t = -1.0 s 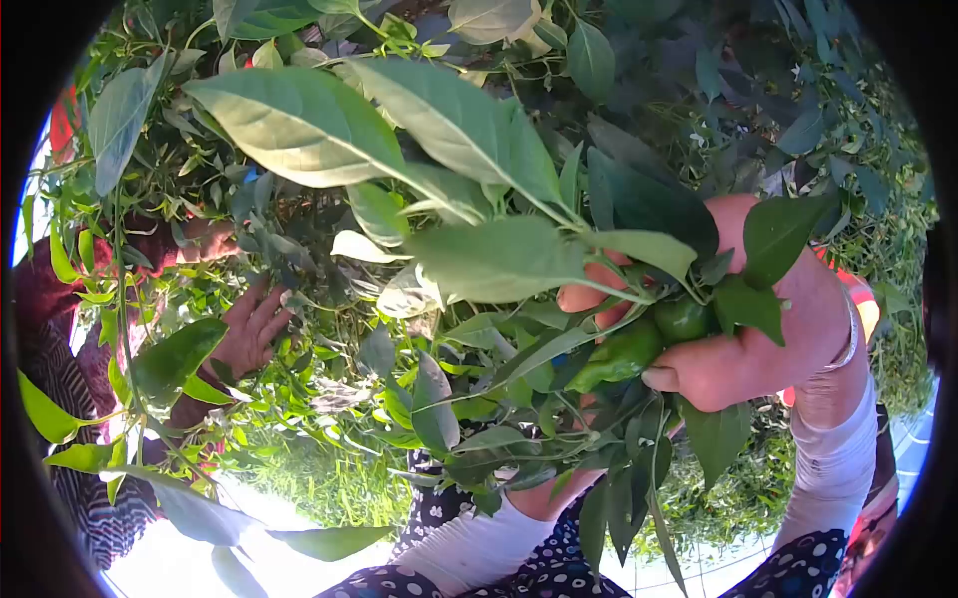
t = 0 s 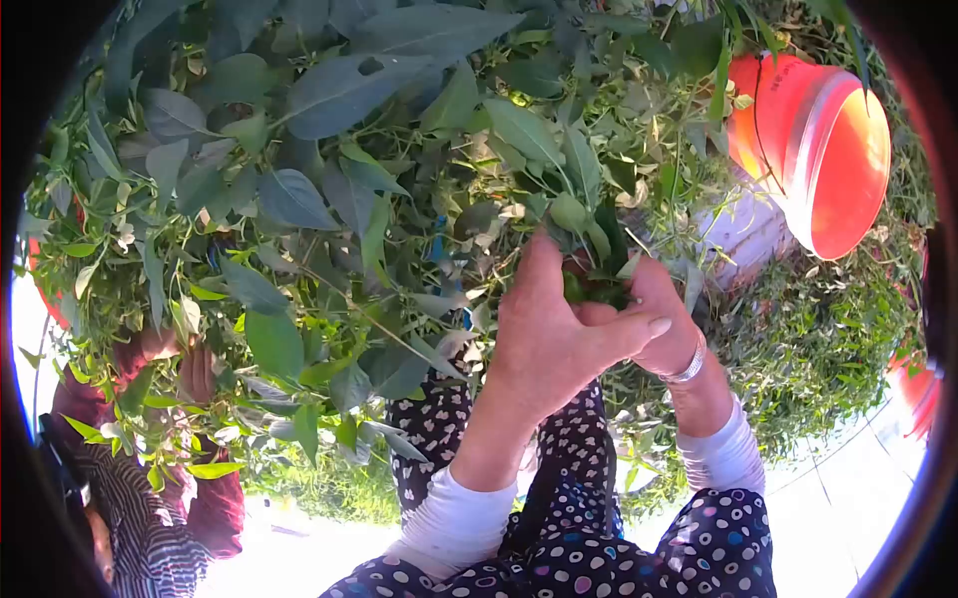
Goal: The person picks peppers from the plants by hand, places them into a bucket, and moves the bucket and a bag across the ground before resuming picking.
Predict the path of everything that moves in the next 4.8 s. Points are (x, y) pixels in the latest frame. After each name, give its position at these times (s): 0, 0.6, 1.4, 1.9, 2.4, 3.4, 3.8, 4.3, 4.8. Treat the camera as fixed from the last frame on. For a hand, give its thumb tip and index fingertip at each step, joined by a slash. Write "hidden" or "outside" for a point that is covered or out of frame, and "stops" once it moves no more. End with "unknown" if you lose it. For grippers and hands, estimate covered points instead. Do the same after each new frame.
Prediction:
green pepper: (599, 287) (631, 327) (790, 356) hidden hidden hidden hidden hidden hidden
left hand: (650, 317)/(580, 204) (639, 263)/(641, 279) (581, 226)/(593, 231) unknown
right hand: (581, 307)/(573, 267) (606, 348)/(589, 310) (806, 338)/(775, 328) unknown

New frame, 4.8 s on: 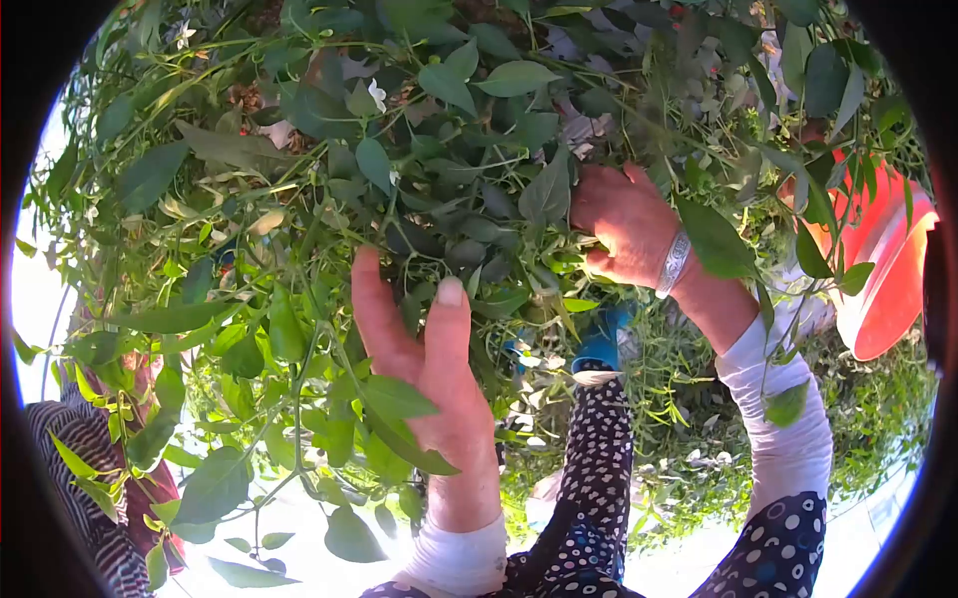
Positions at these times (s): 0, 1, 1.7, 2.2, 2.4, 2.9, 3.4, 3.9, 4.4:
left hand: (447, 285)/(374, 257) (601, 310)/(569, 266) (543, 297)/(528, 273) (494, 295)/(495, 266) (461, 298)/(500, 268) (404, 301)/(433, 279) (160, 122)/(158, 117) (178, 133)/(177, 122) (168, 151)/(187, 118)
right hand: (597, 253)/(586, 228) (622, 338)/(620, 320) (692, 283)/(662, 273) (604, 392)/(598, 379) (578, 357)/(573, 335) (658, 59)/(651, 80) (451, 16)/(440, 8) outside outside

